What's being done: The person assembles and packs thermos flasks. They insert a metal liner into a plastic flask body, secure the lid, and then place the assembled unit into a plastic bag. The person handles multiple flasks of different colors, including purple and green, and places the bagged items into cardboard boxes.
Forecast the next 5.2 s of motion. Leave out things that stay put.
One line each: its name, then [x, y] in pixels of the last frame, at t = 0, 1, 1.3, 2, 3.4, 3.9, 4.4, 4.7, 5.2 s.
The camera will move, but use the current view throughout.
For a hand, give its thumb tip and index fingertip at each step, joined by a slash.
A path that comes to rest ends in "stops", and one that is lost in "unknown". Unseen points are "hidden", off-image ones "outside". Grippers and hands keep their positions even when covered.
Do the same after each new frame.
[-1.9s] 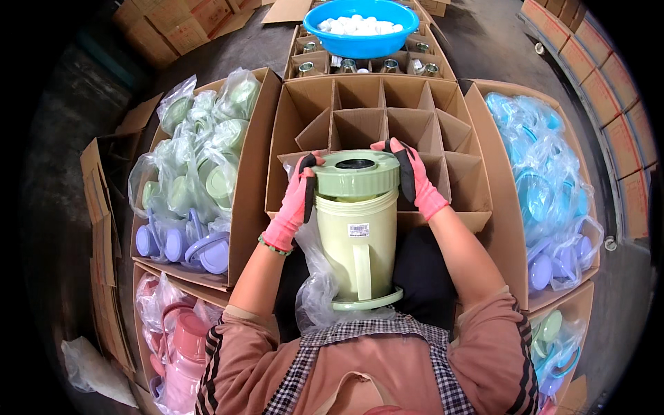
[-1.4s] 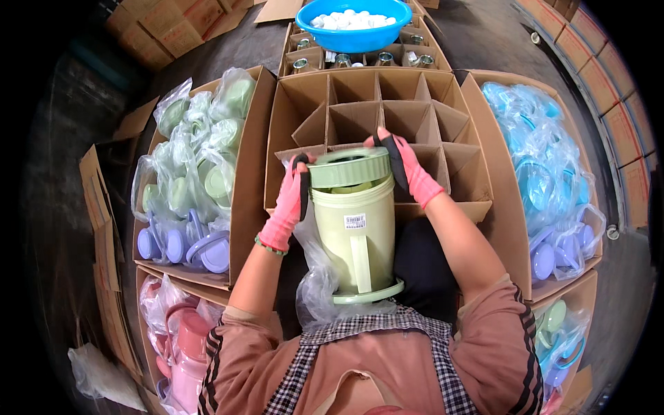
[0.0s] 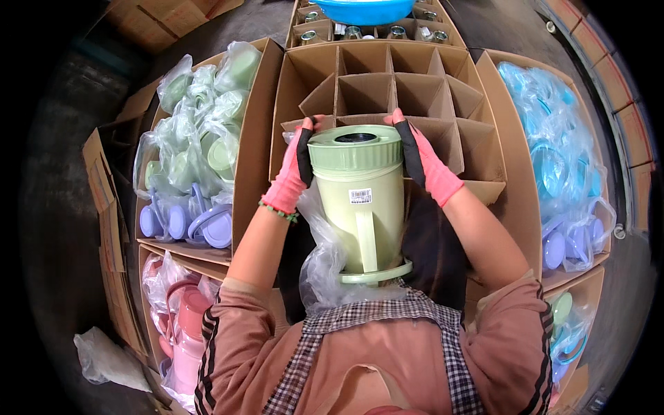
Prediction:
light green thermos flask body: [361, 213] [366, 231] [366, 230] [363, 218] [366, 228] [357, 250] [374, 226] [380, 229] [391, 239]
green screw-on base cap with hole: [356, 145] [363, 160] [364, 163] [363, 151] [364, 168] [386, 202] [385, 174] [387, 174] [408, 176]
clear plastic bag: [323, 265] [323, 265] [323, 265] [323, 265] [323, 265] [323, 265] [323, 265] [325, 258] [167, 139]
left hand: [302, 116]/[323, 117] [337, 210]/[330, 152] [337, 207]/[331, 161] [320, 136]/[330, 135] [319, 142]/[338, 128] [349, 157]/[377, 150] [333, 149]/[357, 149] [333, 167]/[330, 162] [96, 137]/[106, 121]
right hand: [396, 110]/[384, 119] [395, 205]/[392, 153] [394, 203]/[398, 163] [404, 121]/[393, 122] [409, 146]/[397, 146] [419, 204]/[409, 190] [378, 182]/[387, 169] [371, 275]/[376, 276] [388, 287]/[389, 284]

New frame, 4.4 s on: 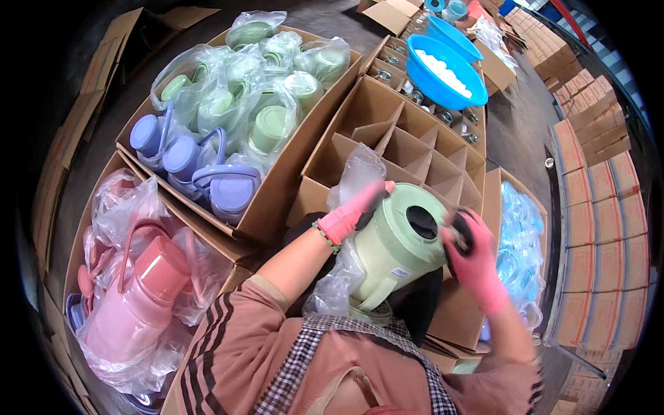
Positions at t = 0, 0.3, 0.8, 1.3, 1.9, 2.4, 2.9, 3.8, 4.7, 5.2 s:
light green thermos flask body: [386, 257] [397, 261] [395, 273] [406, 282] [406, 282] [406, 282] [406, 282] [400, 253] [423, 222] [441, 265]
green screw-on base cap with hole: [415, 223] [424, 224] [431, 232] [445, 236] [445, 236] [445, 236] [445, 236] [435, 221] [497, 194] [524, 246]
clear plastic bag: [337, 280] [347, 267] [303, 76] [513, 191] [481, 228] [466, 142] [447, 220] [425, 221] [474, 159] [489, 218]
left hand: [386, 183]/[398, 193] [384, 197]/[377, 192] outside [408, 206]/[426, 198] [411, 166]/[402, 140] [349, 87]/[350, 79] [348, 260]/[356, 248] [352, 279]/[350, 283] [351, 233]/[344, 199] [280, 206]/[301, 193]
right hand: [445, 230]/[453, 224] [374, 296]/[367, 298] [377, 311]/[372, 310] [508, 266]/[484, 256] [474, 244]/[482, 226] [462, 200]/[462, 184] [427, 276]/[424, 261] [373, 298]/[370, 296] [431, 287]/[445, 271] [441, 247]/[446, 235]

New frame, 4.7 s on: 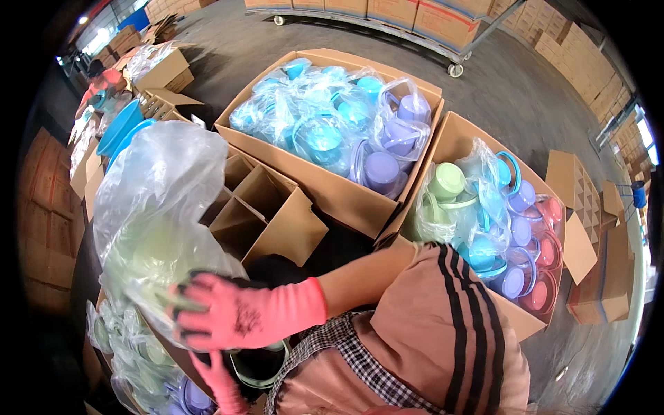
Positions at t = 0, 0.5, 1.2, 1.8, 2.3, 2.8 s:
light green thermos flask body: [192, 301] [224, 297] [487, 107] [478, 142] [457, 170] [457, 170]
green screw-on base cap with hole: [150, 249] [203, 202] hidden hidden hidden hidden
clear plastic bag: [161, 213] [206, 211] [565, 107] [468, 158] [449, 187] [449, 187]
left hand: [210, 345]/[190, 338] [192, 382]/[187, 363] [339, 159]/[329, 104] [474, 241]/[475, 198] [303, 289]/[291, 265] [276, 296]/[285, 295]
right hand: [215, 343]/[199, 333] [218, 283]/[205, 279] [517, 98]/[527, 90] [479, 173]/[477, 169] [474, 182]/[480, 178] [254, 263]/[240, 239]

